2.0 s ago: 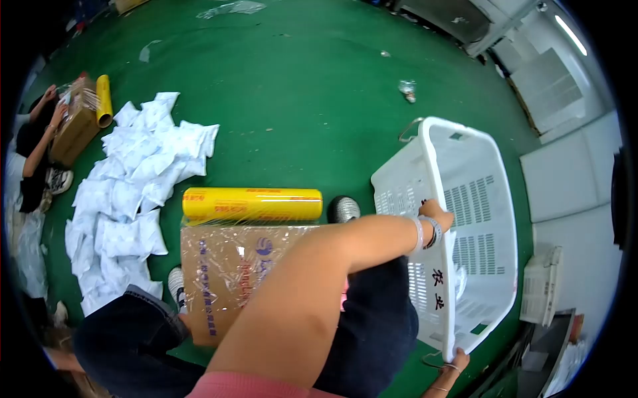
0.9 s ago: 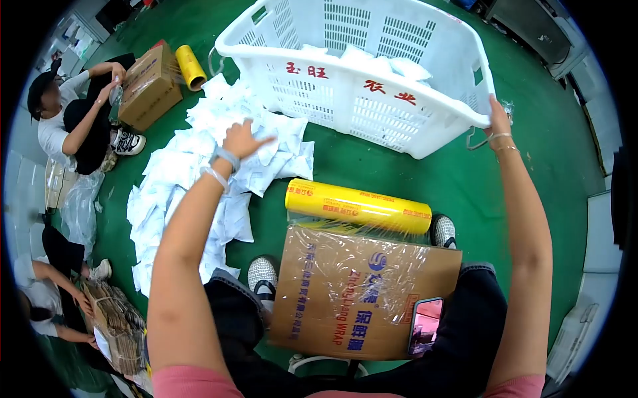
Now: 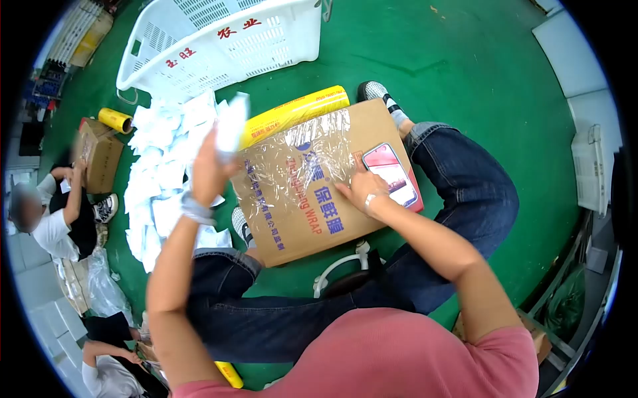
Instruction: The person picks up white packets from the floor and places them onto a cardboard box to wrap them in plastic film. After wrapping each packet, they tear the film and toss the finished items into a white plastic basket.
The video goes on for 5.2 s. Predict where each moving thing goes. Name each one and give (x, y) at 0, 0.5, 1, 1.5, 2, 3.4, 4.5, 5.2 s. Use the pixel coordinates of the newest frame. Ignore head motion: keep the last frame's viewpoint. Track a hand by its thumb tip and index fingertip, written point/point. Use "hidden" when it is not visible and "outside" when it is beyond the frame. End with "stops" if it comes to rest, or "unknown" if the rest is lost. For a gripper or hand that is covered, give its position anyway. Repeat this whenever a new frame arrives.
yellow roll of plastic film: (294, 113) (294, 113) (294, 113) (277, 118) stops
white packet: (231, 124) (289, 166) (281, 191) (317, 225) (309, 246) (292, 356) (307, 269) (319, 173)
left hand: (235, 159)/(218, 124) (301, 197)/(293, 167) (248, 246)/(244, 252) (299, 216)/(296, 220) (297, 221)/(291, 223) (273, 376)/(295, 353) (272, 280)/(286, 256) (288, 237)/(259, 203)
right hand: (341, 186)/(356, 183) (301, 176)/(301, 164) (300, 209)/(273, 178) (305, 218)/(295, 205) (335, 255)/(306, 221) (316, 193)/(312, 181) (334, 228)/(302, 221) (340, 160)/(314, 172)

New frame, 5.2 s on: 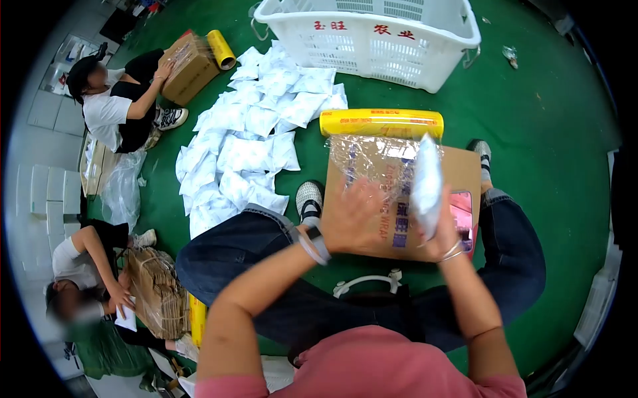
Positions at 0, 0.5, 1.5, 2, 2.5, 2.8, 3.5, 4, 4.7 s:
white packet: hidden (253, 146) (394, 183) (384, 182) (386, 182) (389, 190) (385, 218) (380, 246) (392, 229)
left hand: (374, 227)/(368, 184) (252, 163)/(262, 137) (388, 203)/(394, 166) (366, 211)/(355, 214) (375, 207)/(366, 211) (339, 232)/(340, 235) (388, 206)/(383, 207) (386, 250)/(385, 230) (384, 246)/(400, 209)
right hand: (451, 184)/(420, 184) (452, 65)/(444, 70) (392, 191)/(393, 166) (398, 212)/(384, 168) (396, 212)/(388, 163) (398, 220)/(388, 177) (394, 204)/(393, 196) (396, 263)/(391, 216) (400, 190)/(400, 187)

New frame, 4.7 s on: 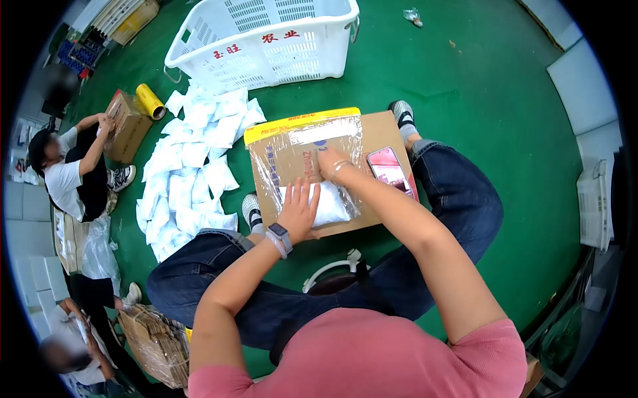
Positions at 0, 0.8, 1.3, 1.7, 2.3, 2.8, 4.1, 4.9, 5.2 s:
white packet: (319, 204) (263, 304) (303, 259) (291, 223) (310, 71) hidden hidden hidden hidden
white packet: hidden hidden hidden hidden hidden (186, 209) (312, 160) (306, 224) (321, 219)
left hand: (320, 223)/(317, 183) (244, 323)/(282, 307) (250, 251)/(239, 242) (270, 232)/(275, 216) (198, 179)/(188, 191) (187, 199)/(173, 214) (312, 191)/(302, 147) (280, 247)/(280, 249) (306, 200)/(302, 204)
right hand: (320, 169)/(320, 167) (324, 207)/(322, 199) (317, 235)/(311, 222) (348, 189)/(299, 190) (313, 55)/(315, 65) (331, 138)/(342, 137) (316, 164)/(320, 162) (336, 239)/(304, 209) (320, 218)/(309, 199)

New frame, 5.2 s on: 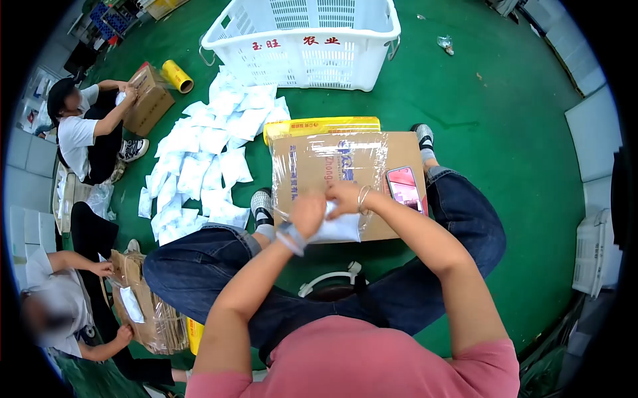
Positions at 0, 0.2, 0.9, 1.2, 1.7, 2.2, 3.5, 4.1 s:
white packet: (335, 225) (326, 214) (332, 224) (336, 215) (336, 255) (208, 304) (296, 280) (268, 195)
left hand: (324, 204)/(319, 207) (319, 186)/(316, 190) (330, 204)/(316, 204) (338, 234)/(336, 200) (312, 278)/(334, 243) (189, 335)/(209, 304) (205, 275)/(209, 266) (287, 227)/(269, 205)
right hand: (334, 224)/(325, 203) (336, 226)/(330, 193) (342, 224)/(342, 208) (343, 189)/(349, 189) (348, 179)/(350, 172) (328, 222)/(321, 197) (329, 263)/(314, 235) (329, 187)/(288, 182)

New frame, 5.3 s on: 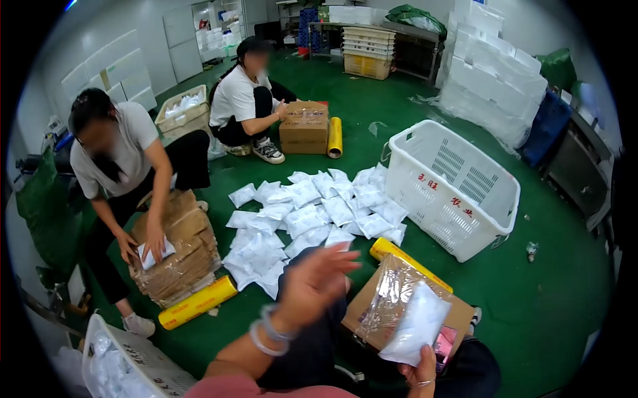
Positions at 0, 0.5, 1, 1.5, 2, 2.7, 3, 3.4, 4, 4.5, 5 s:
yellow roll of plastic film: (411, 265) (411, 265) (411, 265) (411, 265) (411, 265) (416, 269) (429, 273) (422, 271) stops
white packet: (416, 324) (439, 294) (473, 190) hidden hidden hidden hidden hidden hidden hidden hidden
white packet: hidden hidden (267, 261) (383, 195) (404, 308) (395, 307) (363, 357) (381, 331) (366, 341) (383, 331) (376, 346)
left hand: (341, 275)/(342, 247) (282, 245)/(267, 232) (269, 274)/(262, 259) (380, 193)/(383, 194) (410, 301)/(396, 305) (351, 332)/(342, 331) (375, 359)/(367, 362) (400, 312)/(397, 311) (384, 334)/(377, 335) (397, 328)/(403, 304) (366, 347)/(399, 335)
right hand: (424, 346)/(409, 338) (454, 306)/(447, 312) (472, 219)/(468, 218) (411, 348)/(417, 350) (432, 326)/(431, 328) (407, 328)/(411, 301) (382, 367)/(380, 341) (401, 324)/(408, 313) (387, 359)/(391, 334) (409, 310)/(411, 310) (411, 302)/(411, 300)

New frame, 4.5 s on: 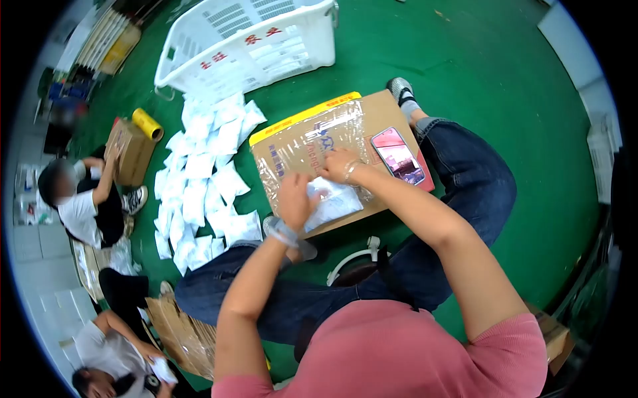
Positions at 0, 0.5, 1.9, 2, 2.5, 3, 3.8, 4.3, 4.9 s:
white packet: (331, 202) (337, 227) (331, 249) (330, 251) (301, 124) (333, 113) outside hidden hidden
white packet: hidden hidden hidden hidden hidden hidden hidden (232, 131) (322, 144)
left hand: (328, 199)/(307, 174) (322, 249)/(334, 208) (319, 263)/(299, 235) (307, 264)/(308, 237) (279, 107)/(295, 102) (324, 107)/(321, 105) (221, 81)/(220, 88) (239, 140)/(221, 133) (315, 170)/(310, 130)
right hand: (321, 169)/(326, 164) (316, 158)/(316, 154) (376, 264)/(351, 209) (386, 252)/(351, 208) (387, 155)/(355, 152) (377, 134)/(353, 131) (339, 178)/(336, 172) (360, 188)/(380, 186) (385, 175)/(385, 182)

